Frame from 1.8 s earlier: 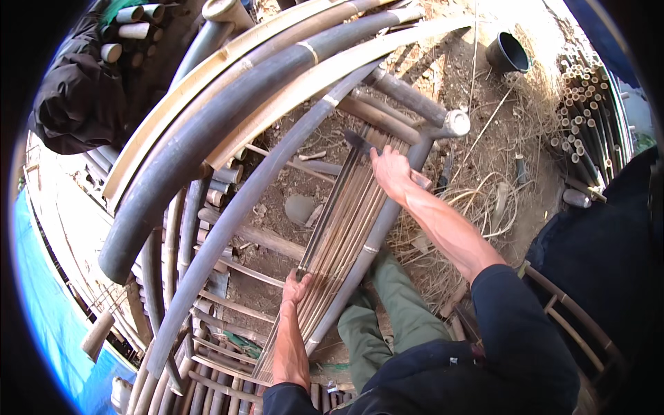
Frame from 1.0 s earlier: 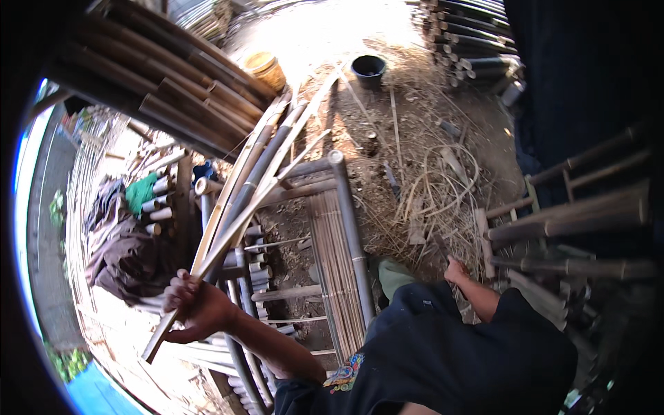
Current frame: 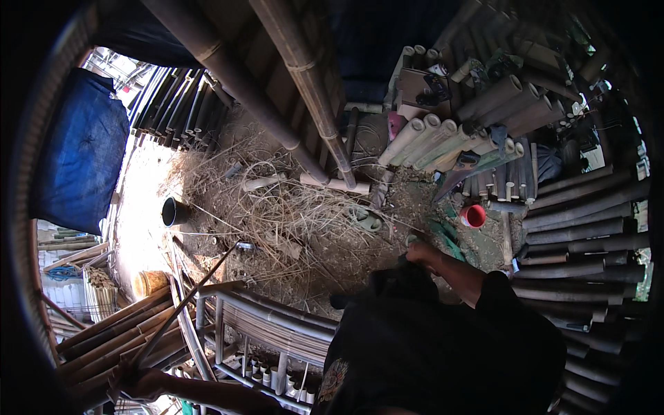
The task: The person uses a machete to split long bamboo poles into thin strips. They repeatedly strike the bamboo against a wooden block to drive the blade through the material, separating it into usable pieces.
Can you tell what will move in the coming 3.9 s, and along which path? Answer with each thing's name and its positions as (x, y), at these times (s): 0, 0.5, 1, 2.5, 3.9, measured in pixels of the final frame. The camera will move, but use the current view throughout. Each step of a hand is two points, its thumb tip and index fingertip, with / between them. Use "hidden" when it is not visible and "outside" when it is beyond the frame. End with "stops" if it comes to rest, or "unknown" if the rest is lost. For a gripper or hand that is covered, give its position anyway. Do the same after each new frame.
machete with wooden handle: (407, 245) (366, 233) (340, 296) (227, 261) (164, 306)
long dark-skinned bamboo strip: (187, 299) (204, 275) (250, 299) (204, 248) (163, 315)
left hand: (119, 382)/(111, 369) (166, 310)/(149, 303) (282, 314)/(269, 316) (184, 160)/(154, 153) (132, 339)/(126, 340)
right hand: (408, 260)/(407, 254) (389, 252)/(379, 238) (375, 316)/(358, 299) (254, 282)/(260, 267) (194, 319)/(202, 308)

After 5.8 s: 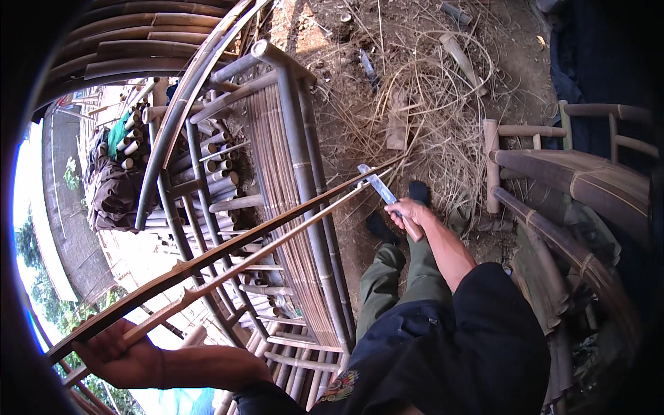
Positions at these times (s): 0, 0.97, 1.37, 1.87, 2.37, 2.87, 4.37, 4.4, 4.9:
machete with wooden handle: (384, 192) outside (222, 34) (163, 215) (333, 70) (247, 227) hidden hidden (260, 75)
long dark-skinned bamboo strip: (249, 259) (256, 108) (281, 150) (173, 223) (217, 217) (239, 209) (353, 162) (350, 153) (287, 156)
narrow split bamboo strip: (239, 241) hidden (224, 259) (246, 242) stops
right hand: (383, 210)/(389, 216) (237, 82)/(233, 70) (234, 112)/(233, 103) (169, 245)/(168, 194) (285, 115)/(320, 80) (303, 269)/(337, 220) unknown

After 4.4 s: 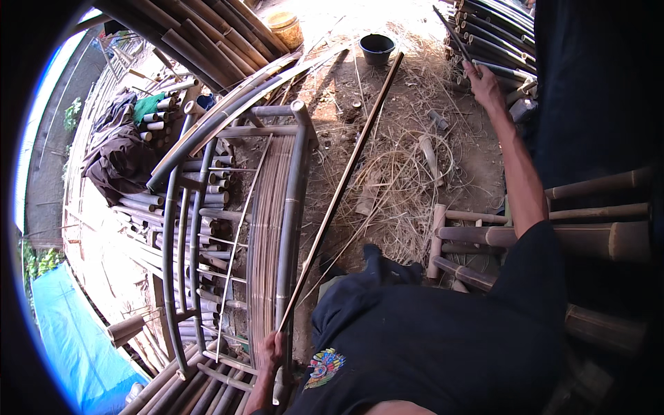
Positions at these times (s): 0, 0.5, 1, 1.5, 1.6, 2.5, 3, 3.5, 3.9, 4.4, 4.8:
machete with wooden handle: (458, 43) (348, 127) (353, 134) (401, 80) (419, 63) (320, 208) (320, 140) (255, 251) (277, 152) (313, 94) (320, 91)
long dark-skinned bamboo strip: (343, 187) (348, 153) (355, 154) (364, 153) (361, 166) (165, 160) (259, 235) (256, 216) (269, 228) (299, 202) (286, 183)
left hand: (279, 332)/(283, 334) (327, 219)/(333, 216) (325, 257)/(326, 245) (303, 306)/(314, 303) (294, 327)/(304, 334) (261, 187)/(261, 185) (247, 284)/(227, 270) (256, 263)/(261, 263) (268, 297)/(267, 289) (281, 318)/(279, 318) (295, 244)/(288, 230)
right hand: (462, 62)/(472, 75) (368, 158)/(378, 159) (376, 159)/(386, 159) (419, 106)/(429, 112) (439, 85)/(448, 95) (311, 214)/(310, 223) (298, 161)/(303, 169) (269, 263)/(288, 243) (292, 173)/(320, 168) (335, 101)/(354, 97) (345, 106)/(362, 113)

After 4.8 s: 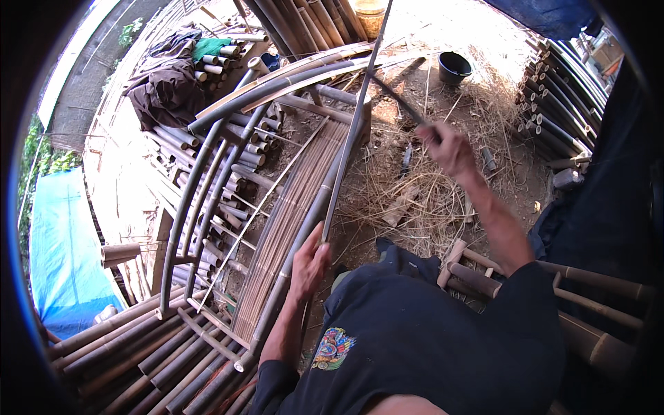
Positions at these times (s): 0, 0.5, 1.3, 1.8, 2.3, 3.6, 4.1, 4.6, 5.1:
machete with wooden handle: (405, 106) (364, 129) (387, 67) (419, 76) (474, 43) (451, 83) (440, 101) (427, 122) (516, 100)
long dark-skinned bamboo strip: (339, 182) (342, 196) (368, 143) (388, 137) (396, 144) (416, 144) (397, 180) (409, 152) (412, 176)
left hand: (328, 244)/(324, 227) (357, 256)/(343, 220) (355, 156)/(368, 142) (355, 214)/(356, 195) (315, 291)/(321, 279) (361, 267)/(361, 262) (313, 315)/(317, 314) (345, 270)/(347, 260) (314, 317)/(317, 307)
right hand: (426, 132)/(435, 142) (382, 157)/(401, 161) (413, 103)/(428, 108) (434, 107)/(445, 114) (485, 66)/(487, 78) (467, 106)/(474, 117) (517, 80)/(519, 102) (445, 153)/(451, 156) (515, 94)/(511, 115)

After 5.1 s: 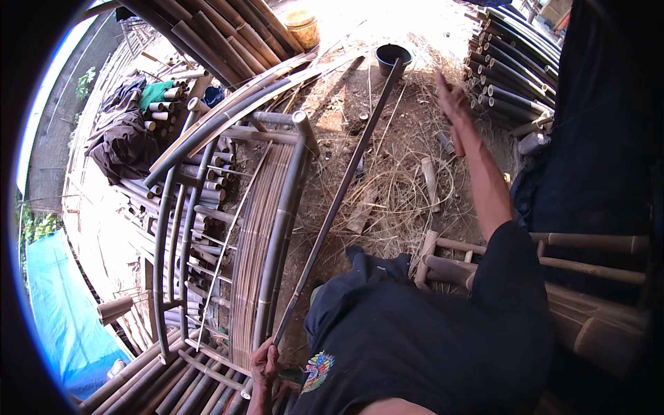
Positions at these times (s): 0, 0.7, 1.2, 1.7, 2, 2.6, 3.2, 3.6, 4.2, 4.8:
machete with wooden handle: (441, 83) (374, 215) (368, 284) (372, 331) (371, 352) (359, 395) (356, 396) (369, 393) (353, 343) (275, 342)
long dark-skinned bamboo strip: (341, 192) (234, 266) (181, 326) (199, 333) (225, 341) (333, 396) (342, 388) outside outside (259, 375)
left hand: (274, 343)/(276, 334) (147, 296)/(118, 294) unknown
right hand: (437, 77)/(440, 100) (376, 188)/(374, 197) (376, 258)/(373, 264) (366, 342)/(365, 339) (368, 362)/(367, 361) outside/(351, 410) outside/(350, 410) outside/(372, 402) (355, 372)/(356, 363) (301, 366)/(307, 354)

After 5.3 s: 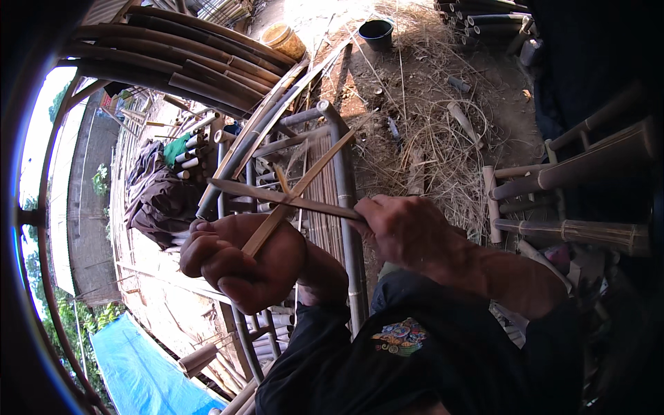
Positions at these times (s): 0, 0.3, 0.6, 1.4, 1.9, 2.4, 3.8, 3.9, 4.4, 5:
machete with wooden handle: (301, 203) (323, 152) (317, 140) (338, 92) (361, 99) (350, 161) (376, 162) (373, 164) (401, 148) (394, 131)
long dark-skinned bamboo strip: (299, 189) (262, 156) (266, 123) (307, 36) (322, 55) (306, 105) (349, 99) (349, 99) (367, 106) (408, 105)
left hand: (223, 288)/(253, 265) (167, 248)/(198, 228) (189, 202)/(228, 160) (185, 61)/(233, 51) (109, 48)/(162, 58) (95, 67)/(149, 68) (213, 71)/(254, 102) (200, 59)/(239, 99) outside/(238, 2) (388, 95)/(396, 106)
right hand: (355, 231)/(369, 222) (353, 168)/(369, 171) (337, 162)/(354, 168) (366, 103)/(376, 108) (393, 121)/(388, 113) (397, 188)/(395, 175) (395, 178)/(398, 180) (393, 176)/(395, 179) (421, 166)/(428, 169) (415, 149)/(419, 150)

